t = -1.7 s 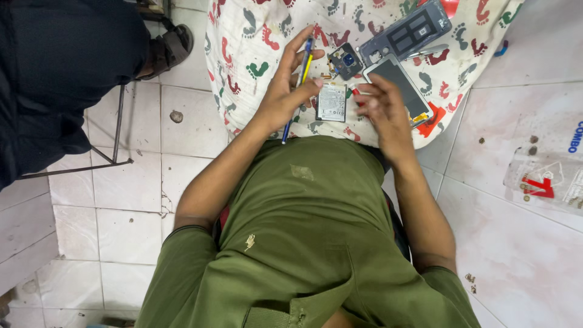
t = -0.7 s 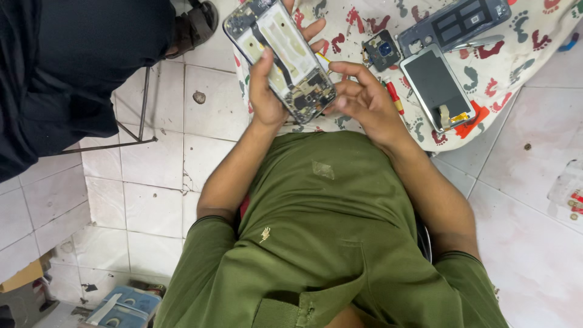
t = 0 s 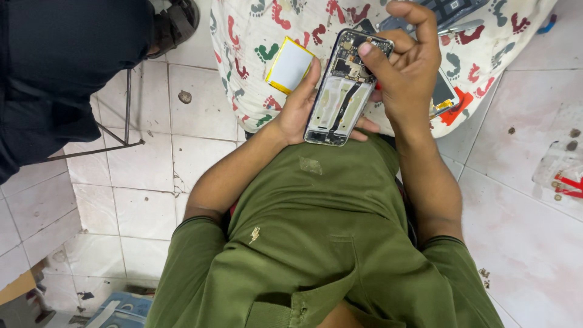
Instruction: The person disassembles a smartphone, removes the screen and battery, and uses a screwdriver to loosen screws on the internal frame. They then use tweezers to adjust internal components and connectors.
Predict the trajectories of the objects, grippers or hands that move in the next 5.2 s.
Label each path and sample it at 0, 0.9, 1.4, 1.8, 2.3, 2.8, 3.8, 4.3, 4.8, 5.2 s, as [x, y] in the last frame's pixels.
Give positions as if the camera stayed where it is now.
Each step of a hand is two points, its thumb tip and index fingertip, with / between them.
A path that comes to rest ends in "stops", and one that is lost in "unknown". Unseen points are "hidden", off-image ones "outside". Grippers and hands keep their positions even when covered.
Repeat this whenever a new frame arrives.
opened smartphone frame with exposed circuit board: [346, 87] [309, 60] [311, 62] [311, 61] [311, 63] [305, 57] [308, 63] [312, 59] [314, 58] [320, 59]
red and yellow screwdriver: hidden [416, 75] [361, 141] [350, 152] [355, 129] [349, 122] [339, 133] [343, 119] [349, 117] [350, 97]
left hand: [311, 60]/[369, 73] [263, 39]/[339, 37] [270, 38]/[337, 39] [270, 44]/[333, 38] [270, 46]/[331, 43] [269, 45]/[341, 43] [272, 44]/[341, 46] [275, 44]/[332, 45] [275, 46]/[337, 32] [280, 44]/[345, 37]
right hand: [363, 48]/[394, 12] [402, 83]/[439, 54] [342, 138]/[392, 146] [331, 151]/[363, 141] [342, 140]/[395, 132] [335, 130]/[381, 122] [328, 138]/[367, 135] [333, 143]/[369, 127] [334, 132]/[380, 113] [344, 104]/[381, 78]

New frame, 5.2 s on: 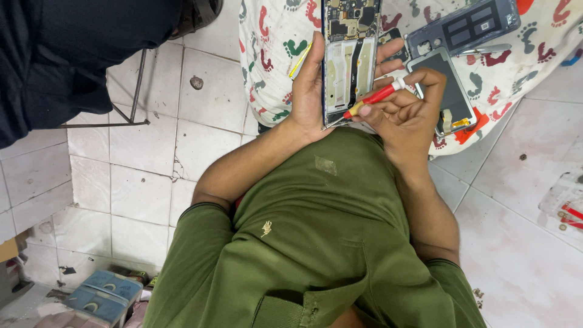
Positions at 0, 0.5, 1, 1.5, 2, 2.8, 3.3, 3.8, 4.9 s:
red and yellow screwdriver: [373, 97] [412, 103] [406, 111] [381, 132] [388, 117] [385, 135] [379, 128] [377, 123] [396, 96]
left hand: [311, 34]/[379, 35] [302, 32]/[372, 32] [302, 35]/[370, 34] [306, 37]/[371, 42] [306, 39]/[370, 40] [313, 40]/[380, 48] [310, 39]/[373, 39] [311, 36]/[374, 44] [303, 35]/[374, 30]
right hand: [368, 104]/[409, 82] [402, 103]/[459, 99] [393, 113]/[452, 114] [361, 136]/[409, 137] [373, 128]/[425, 124] [375, 131]/[420, 130] [372, 135]/[415, 139] [367, 132]/[408, 131] [392, 99]/[438, 81]

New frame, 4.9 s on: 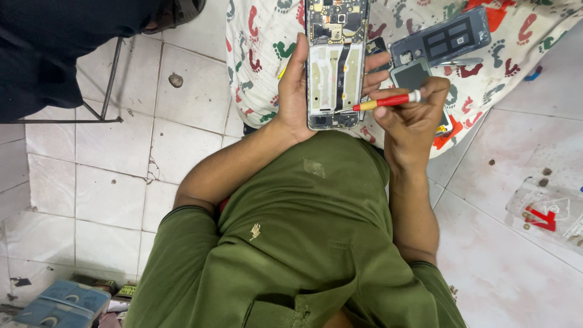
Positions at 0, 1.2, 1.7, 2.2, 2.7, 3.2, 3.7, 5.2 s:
opened smartphone frame with exposed circuit board: [335, 59] [331, 57] [329, 56] [324, 55] [327, 56] [327, 57] [332, 58] [334, 64]
red and yellow screwdriver: [384, 101] [394, 98] [390, 107] [415, 109] [397, 122] [387, 127] [384, 136] [378, 128]
left hand: [296, 37]/[365, 36] [290, 37]/[359, 38] [286, 37]/[356, 38] [281, 36]/[352, 37] [287, 39]/[354, 43] [290, 42]/[355, 42] [293, 40]/[360, 43] [298, 44]/[357, 55]
right hand: [380, 104]/[423, 88] [399, 93]/[430, 87] [388, 103]/[429, 102] [412, 101]/[459, 106] [380, 117]/[434, 133] [370, 126]/[423, 137] [363, 130]/[418, 150] [362, 137]/[413, 143]

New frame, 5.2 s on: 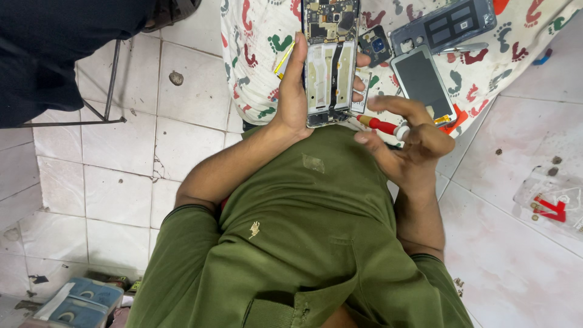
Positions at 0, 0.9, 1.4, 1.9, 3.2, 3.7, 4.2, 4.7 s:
opened smartphone frame with exposed circuit board: [330, 57] [332, 56] [329, 55] [329, 59] [329, 57] [323, 52] stops
red and yellow screwdriver: [375, 123] [380, 130] [379, 123] [383, 125] [381, 126] [406, 90] [406, 111] [383, 126]
left hand: [291, 39]/[353, 47] [293, 36]/[361, 50] [290, 33]/[357, 53] [292, 36]/[360, 51] [291, 36]/[356, 43] [283, 30]/[352, 35] stops
right hand: [359, 133]/[412, 138] [361, 138]/[411, 146] [368, 134]/[415, 142] [369, 133]/[416, 137] [374, 128]/[425, 128] [405, 92]/[446, 80] [398, 110]/[450, 113] [370, 129]/[412, 140]

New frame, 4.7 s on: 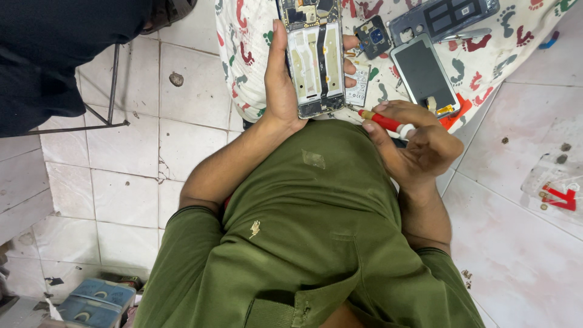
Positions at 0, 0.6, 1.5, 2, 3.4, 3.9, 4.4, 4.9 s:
red and yellow screwdriver: [382, 120] [386, 118] [372, 128] [383, 119] [379, 115] [381, 114] [389, 74] [390, 72]
left hand: [272, 27]/[343, 31] [274, 28]/[346, 33] [279, 30]/[347, 34] [282, 28]/[349, 32] [279, 26]/[346, 30] [278, 26]/[343, 26] [275, 18]/[344, 19] [271, 11]/[344, 14]
right hand: [369, 124]/[411, 134] [374, 124]/[427, 131] [359, 125]/[399, 134] [373, 118]/[423, 121] [365, 124]/[413, 128] [365, 121]/[417, 122] [392, 81]/[422, 52] [395, 78]/[427, 49]

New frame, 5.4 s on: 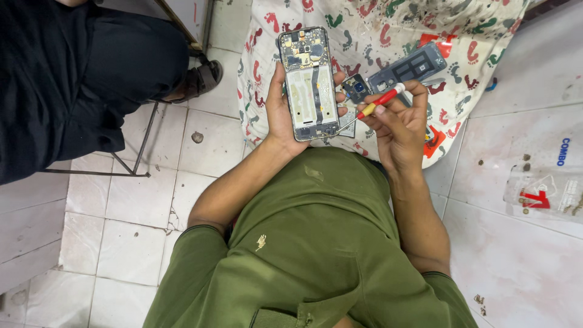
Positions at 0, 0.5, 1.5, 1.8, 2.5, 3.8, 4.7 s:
red and yellow screwdriver: [378, 101] [372, 108] [344, 156] [338, 154] [346, 149] [346, 154] [326, 145]
left hand: [275, 65]/[329, 63] [272, 67]/[324, 64] [273, 74]/[324, 66] [268, 70]/[320, 61] [266, 70]/[327, 68] [276, 67]/[316, 62] [276, 66]/[320, 67]
right hand: [378, 108]/[402, 85] [374, 112]/[401, 92] [332, 153]/[369, 167] [332, 156]/[359, 163] [328, 153]/[368, 153] [332, 152]/[344, 154] [331, 161]/[332, 147]

